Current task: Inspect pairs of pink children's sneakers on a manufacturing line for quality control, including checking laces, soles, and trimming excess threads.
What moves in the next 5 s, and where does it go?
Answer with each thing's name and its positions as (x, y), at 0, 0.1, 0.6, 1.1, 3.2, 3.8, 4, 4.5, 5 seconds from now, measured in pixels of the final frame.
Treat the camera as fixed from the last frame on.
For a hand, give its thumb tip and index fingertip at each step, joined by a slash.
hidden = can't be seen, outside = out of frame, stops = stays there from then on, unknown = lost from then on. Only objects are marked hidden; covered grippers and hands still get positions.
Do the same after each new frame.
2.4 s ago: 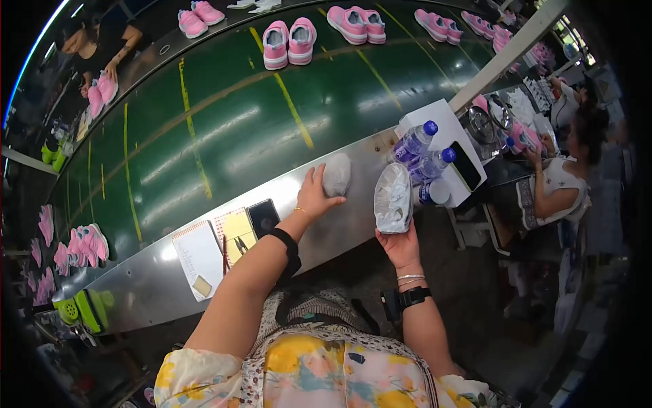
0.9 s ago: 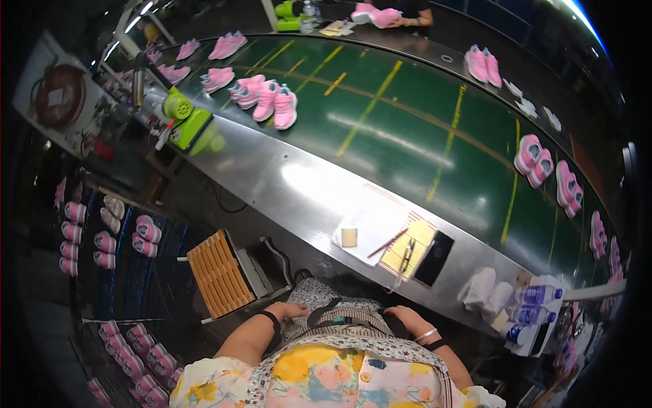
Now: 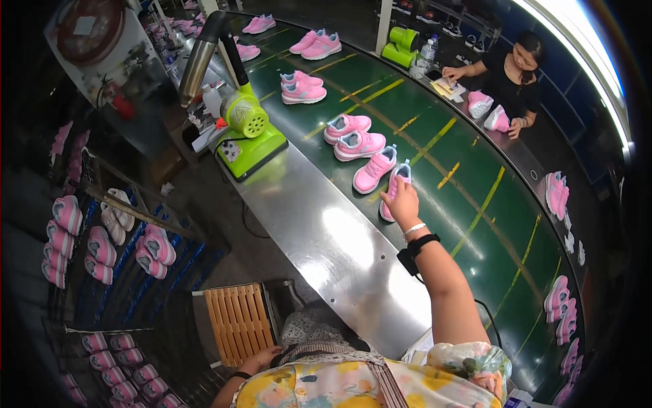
pink sneaker: (374, 170) (374, 171) (366, 200) (346, 248) hidden hidden hidden hidden hidden
pink sneaker: (394, 192) (395, 196) (369, 236) (368, 266) hidden hidden hidden hidden hidden
chair with wooden slat seat: (240, 324) (240, 324) (240, 324) (240, 324) (240, 324) (251, 317) (261, 315) (298, 304) (298, 304)
left hand: (282, 354)/(283, 350) (280, 351)/(279, 350) (299, 291)/(300, 284) (332, 286)/(340, 267) (149, 295)/(131, 292) (189, 349)/(183, 346) (200, 355)/(194, 352) (251, 397)/(248, 384) (154, 362)/(152, 350)
right hand: (381, 196)/(397, 179) (377, 175)/(396, 161) (373, 235)/(363, 230) (382, 292)/(389, 271) (330, 228)/(334, 216) (389, 323)/(391, 305) (391, 345)/(393, 327) (234, 382)/(229, 369) (146, 352)/(140, 337)

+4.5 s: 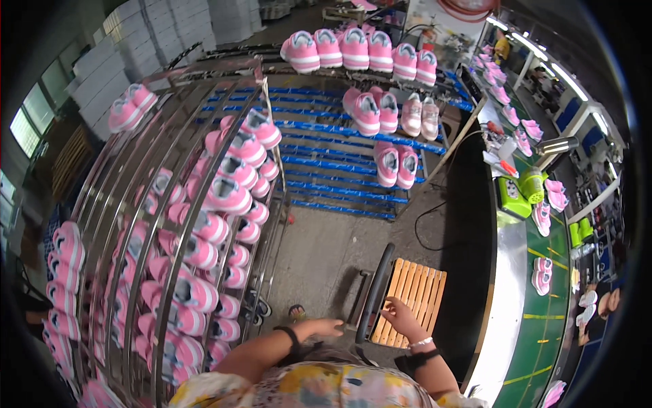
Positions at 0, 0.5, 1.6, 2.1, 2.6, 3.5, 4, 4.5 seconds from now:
pink sneaker: (301, 51) (301, 51) (255, 51) (196, 47) (201, 48) stops
pink sneaker: (328, 48) (328, 48) (276, 41) (213, 42) (220, 40) stops
pink sneaker: (354, 48) (354, 48) (303, 43) (234, 40) stops
pink sneaker: (380, 51) (380, 51) (329, 46) (254, 40) stops
pink sneaker: (404, 61) (404, 61) (352, 50) (272, 46) stops
pink sneaker: (426, 67) (426, 67) (380, 56) (297, 47) stops
pink sneaker: (363, 111) (363, 111) (363, 111) (363, 111) (363, 111) (338, 106) (258, 98) hidden
pink sneaker: (385, 109) (385, 109) (385, 109) (385, 109) (385, 109) (362, 115) (276, 95) hidden
pale pink-white sneaker: (412, 115) (412, 115) (412, 115) (412, 115) (412, 115) (383, 125) (296, 112) (247, 111)
pale pink-white sneaker: (430, 118) (430, 118) (430, 118) (430, 118) (430, 118) (406, 140) (317, 113) (267, 109)
left hand: (342, 333)/(340, 320) (326, 222)/(323, 209) (259, 58)/(253, 53) (200, 56)/(195, 53) (339, 126)/(346, 116) (361, 136)/(358, 126) (321, 132)/(314, 115) (324, 180)/(320, 171)
right hand: (383, 312)/(388, 300) (377, 216)/(380, 199) (385, 72)/(387, 65) (344, 77)/(347, 64) (414, 135)/(419, 120) (399, 144)/(407, 136) (318, 106)/(320, 100) (319, 141)/(320, 138)

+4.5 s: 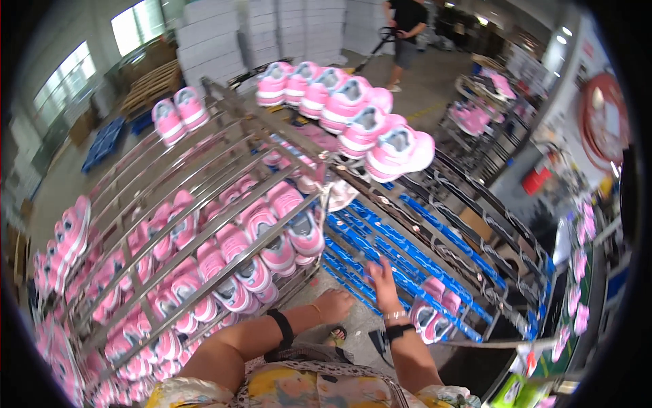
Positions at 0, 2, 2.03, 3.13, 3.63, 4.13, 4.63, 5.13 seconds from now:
left hand: (346, 316)/(351, 303) outside outside outside outside outside stops
right hand: (373, 270)/(379, 259) outside unknown

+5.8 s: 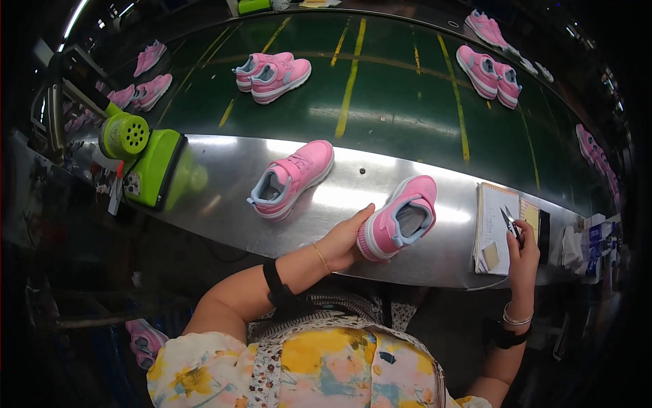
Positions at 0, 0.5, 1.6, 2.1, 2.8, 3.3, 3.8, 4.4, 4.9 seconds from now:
pink sneaker: (292, 180) (292, 180) (279, 173) (284, 187) (313, 184) (319, 178) (317, 182) (304, 180) (292, 179)
pink sneaker: (398, 217) (376, 204) (327, 176) (342, 198) (359, 196) (363, 189) (359, 190) (353, 185) (346, 187)
black thread snips: (511, 224) hidden (481, 207) stops
left hand: (375, 210)/(394, 221) (261, 186)/(255, 166) (264, 182)/(284, 173) (267, 196)/(289, 185) (310, 231)/(294, 177) (314, 219)/(298, 172) (310, 218)/(295, 175) (294, 217)/(286, 174) (278, 213)/(269, 169)
right hand: (510, 240)/(516, 226) (499, 222)/(511, 198) (345, 190)/(335, 176) (362, 223)/(352, 203) (347, 234)/(385, 200) (351, 223)/(385, 194) (346, 228)/(373, 195) (350, 229)/(366, 193) (350, 233)/(354, 196)

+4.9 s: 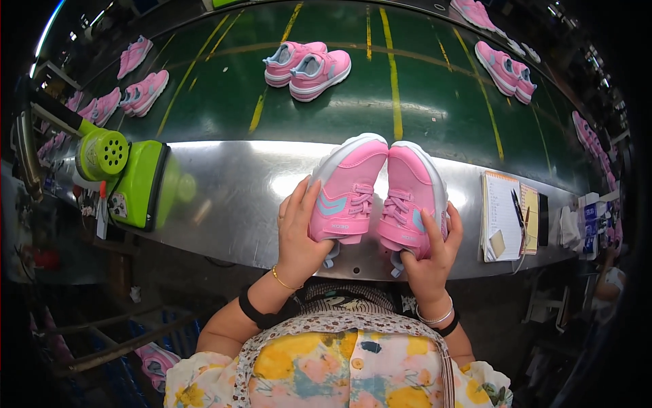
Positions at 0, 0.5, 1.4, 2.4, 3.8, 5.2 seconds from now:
pink sneaker: (346, 194) (341, 201) (324, 198) (317, 203) (334, 227) (267, 202)
pink sneaker: (413, 202) (412, 212) (408, 215) (305, 199) stops
left hand: (326, 234)/(318, 183) (331, 243)/(316, 183) (311, 230)/(309, 187) (298, 217)/(308, 194) (311, 269)/(307, 207) (251, 198)/(256, 183)
right hand: (411, 248)/(423, 212) (408, 256)/(432, 215) (422, 241)/(426, 216) (522, 195)/(523, 193) (395, 202)/(381, 181) (392, 213)/(393, 195)

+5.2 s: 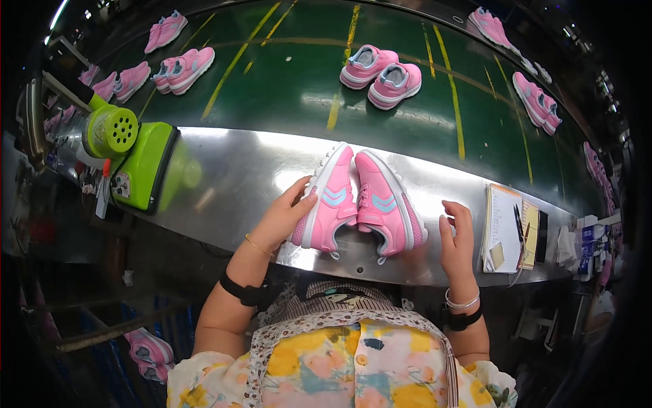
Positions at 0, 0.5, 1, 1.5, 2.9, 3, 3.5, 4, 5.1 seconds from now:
pink sneaker: (326, 201) (280, 192) (298, 203) (333, 271) (294, 300) (292, 300) (289, 300) stops
black thread snips: (519, 223) (511, 219) (550, 224) (469, 254) (372, 297) (375, 297) (368, 298) (373, 292) (369, 297)
small yellow arrow sticker: hidden (302, 139) (328, 152) hidden hidden hidden hidden hidden hidden
left hand: (313, 196)/(312, 181) (250, 186)/(282, 181) (262, 193)/(309, 199) (314, 271)/(358, 233) (286, 311)/(340, 281) (283, 310)/(338, 280) stops
right hand: (443, 222)/(445, 206) (511, 232)/(517, 221) (551, 240)/(557, 232) (462, 273)/(472, 234) (366, 315)/(349, 284) (369, 314)/(352, 284) (363, 312)/(345, 286) (366, 316)/(329, 300) (364, 310)/(338, 287)

